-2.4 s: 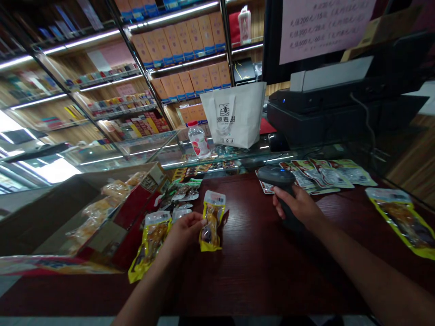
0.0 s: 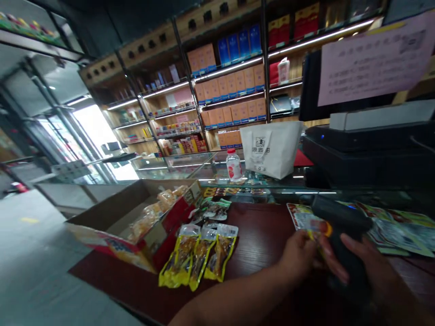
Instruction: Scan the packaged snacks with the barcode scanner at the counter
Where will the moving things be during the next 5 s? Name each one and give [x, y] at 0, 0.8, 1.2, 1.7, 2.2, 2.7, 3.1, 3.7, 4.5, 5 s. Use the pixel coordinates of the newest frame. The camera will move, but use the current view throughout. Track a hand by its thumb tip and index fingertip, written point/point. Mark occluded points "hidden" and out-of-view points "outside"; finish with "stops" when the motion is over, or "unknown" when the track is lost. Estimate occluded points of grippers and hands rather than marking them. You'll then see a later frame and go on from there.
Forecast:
dark handheld barcode scanner: [343, 231] [299, 184] [301, 187] [300, 186] [307, 186] [347, 172] [351, 165] [377, 155] [314, 208] [310, 210]
yellow-edged snack pouch: hidden [255, 193] [249, 184] [250, 186] [248, 187] [211, 234] [216, 224] [209, 237] stops
green and white snack packet: [302, 218] [302, 218] [302, 218] [302, 218] [302, 218] [302, 218] [302, 218] [303, 213] [258, 201] [260, 196]
right hand: [330, 231]/[322, 241] [285, 193]/[295, 204] [290, 192]/[299, 208] [289, 191]/[296, 208] [295, 189]/[300, 203] [332, 175]/[335, 193] [338, 171]/[335, 181] [362, 162]/[355, 173] [305, 210]/[313, 221] [305, 219]/[316, 230]

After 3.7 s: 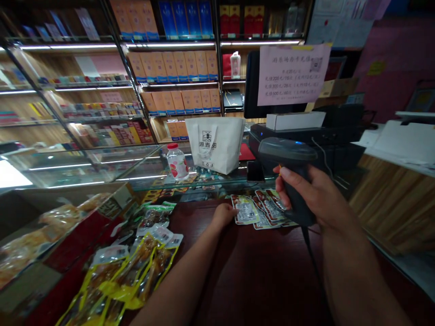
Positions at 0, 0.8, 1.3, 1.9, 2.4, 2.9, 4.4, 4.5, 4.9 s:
dark handheld barcode scanner: [289, 163] [250, 208] [248, 210] [245, 211] [248, 208] [257, 201] [284, 185] [282, 185] [266, 194]
green and white snack packet: [245, 209] [201, 207] [203, 202] [201, 203] [189, 204] [183, 222] [190, 228] stops
green and white snack packet: [267, 211] [267, 211] [267, 211] [267, 211] [267, 211] [267, 211] hidden [259, 208] [212, 203]
left hand: [240, 212]/[233, 215] [199, 212]/[196, 215] [201, 210]/[198, 212] [201, 210]/[197, 212] [189, 208]/[185, 209] [174, 221]/[173, 217] unknown
right hand: [278, 170]/[276, 177] [242, 212]/[250, 220] [243, 220]/[252, 228] [241, 222]/[250, 231] [243, 219]/[253, 229] [250, 208]/[258, 217] [275, 186]/[280, 198] [274, 187]/[279, 198] [258, 199]/[265, 209]

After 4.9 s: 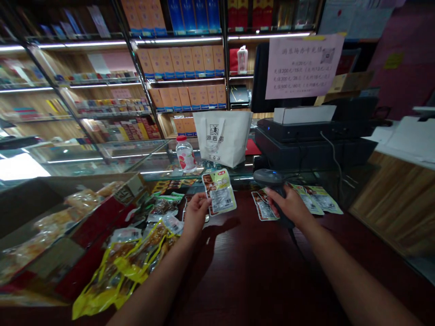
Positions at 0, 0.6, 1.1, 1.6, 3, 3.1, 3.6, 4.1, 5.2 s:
dark handheld barcode scanner: [271, 184] [245, 206] [245, 206] [251, 199] [281, 178] [279, 179] [258, 192] [246, 203] [252, 196]
green and white snack packet: [219, 191] [194, 188] [194, 187] [191, 210] [197, 207] stops
green and white snack packet: [264, 206] hidden hidden hidden [267, 204] [254, 200] [208, 187] [205, 186] [179, 209]
left hand: [213, 199]/[208, 199] [194, 199]/[190, 199] [194, 198]/[190, 198] [186, 209]/[181, 211] [261, 195]/[258, 200] [247, 194]/[241, 199] [200, 191]/[196, 194] [197, 192]/[194, 196] [171, 204]/[165, 207]
right hand: [264, 188]/[270, 199] [239, 218]/[247, 227] [239, 218]/[247, 227] [245, 207]/[252, 219] [273, 181]/[276, 192] [271, 182]/[275, 193] [252, 199]/[257, 206] [242, 215]/[245, 214] [247, 206]/[254, 210]

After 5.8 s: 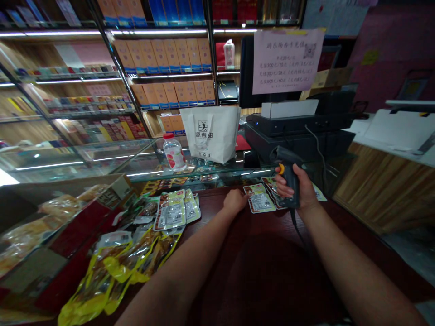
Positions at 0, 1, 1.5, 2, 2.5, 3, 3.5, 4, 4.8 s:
dark handheld barcode scanner: [287, 166] [277, 171] [261, 182] [251, 186] [250, 187] [242, 195] [240, 198] [240, 198] [262, 177]
green and white snack packet: [259, 198] [260, 201] [226, 201] [222, 202] [221, 200] [190, 187] [189, 186] [182, 185] [168, 214]
left hand: [251, 196]/[247, 201] [248, 204]/[247, 205] [220, 210]/[219, 201] [222, 216]/[219, 205] [216, 206]/[215, 208] [188, 197]/[186, 199] [187, 197]/[185, 199] [178, 193]/[176, 193] [185, 191]/[181, 190]
right hand: [292, 164]/[278, 172] [279, 170]/[267, 178] [261, 183]/[252, 189] [242, 196]/[248, 194] [241, 198]/[245, 194] [238, 207]/[245, 210] [236, 212]/[240, 209] [236, 210]/[243, 212] [257, 180]/[255, 186]

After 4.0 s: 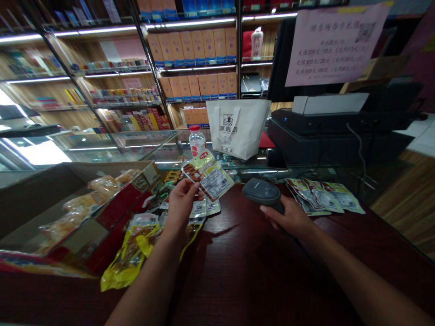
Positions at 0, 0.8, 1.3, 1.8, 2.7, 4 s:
dark handheld barcode scanner: [264, 196] [292, 176] [332, 162] [327, 164] [271, 185] [271, 187]
green and white snack packet: [208, 176] [191, 202] [189, 198] [189, 198] [189, 198] hidden
green and white snack packet: [303, 197] [303, 197] [303, 197] [291, 190] [230, 177] hidden
right hand: [260, 208]/[266, 210] [287, 179]/[282, 185] [331, 163]/[315, 166] [324, 164]/[311, 168] [265, 197]/[270, 200] [266, 198]/[273, 204]

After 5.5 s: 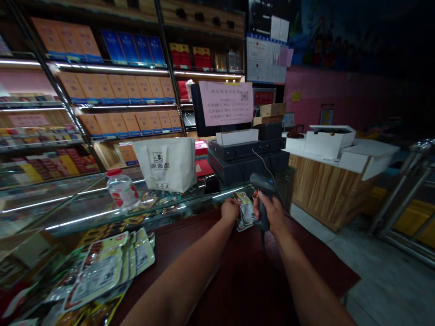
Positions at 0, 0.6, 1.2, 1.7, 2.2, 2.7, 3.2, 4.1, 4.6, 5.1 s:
dark handheld barcode scanner: [264, 191] [227, 217] [208, 238] [206, 241] [206, 242] [210, 237] [233, 213] [259, 195] [255, 196] [232, 210]
green and white snack packet: hidden [160, 230] [156, 229] [156, 229] [157, 229] [156, 227] [83, 276] stops
green and white snack packet: hidden [233, 222] [233, 222] [233, 222] [233, 222] [233, 222] [237, 218] [243, 212] [235, 218] [211, 240]
right hand: [258, 193]/[255, 196] [220, 223]/[225, 231] [203, 255]/[210, 255] [201, 259]/[206, 254] [201, 258]/[206, 255] [206, 251]/[214, 253] [226, 218]/[230, 228] [252, 195]/[251, 201] [248, 197]/[249, 205] [224, 226]/[228, 220]

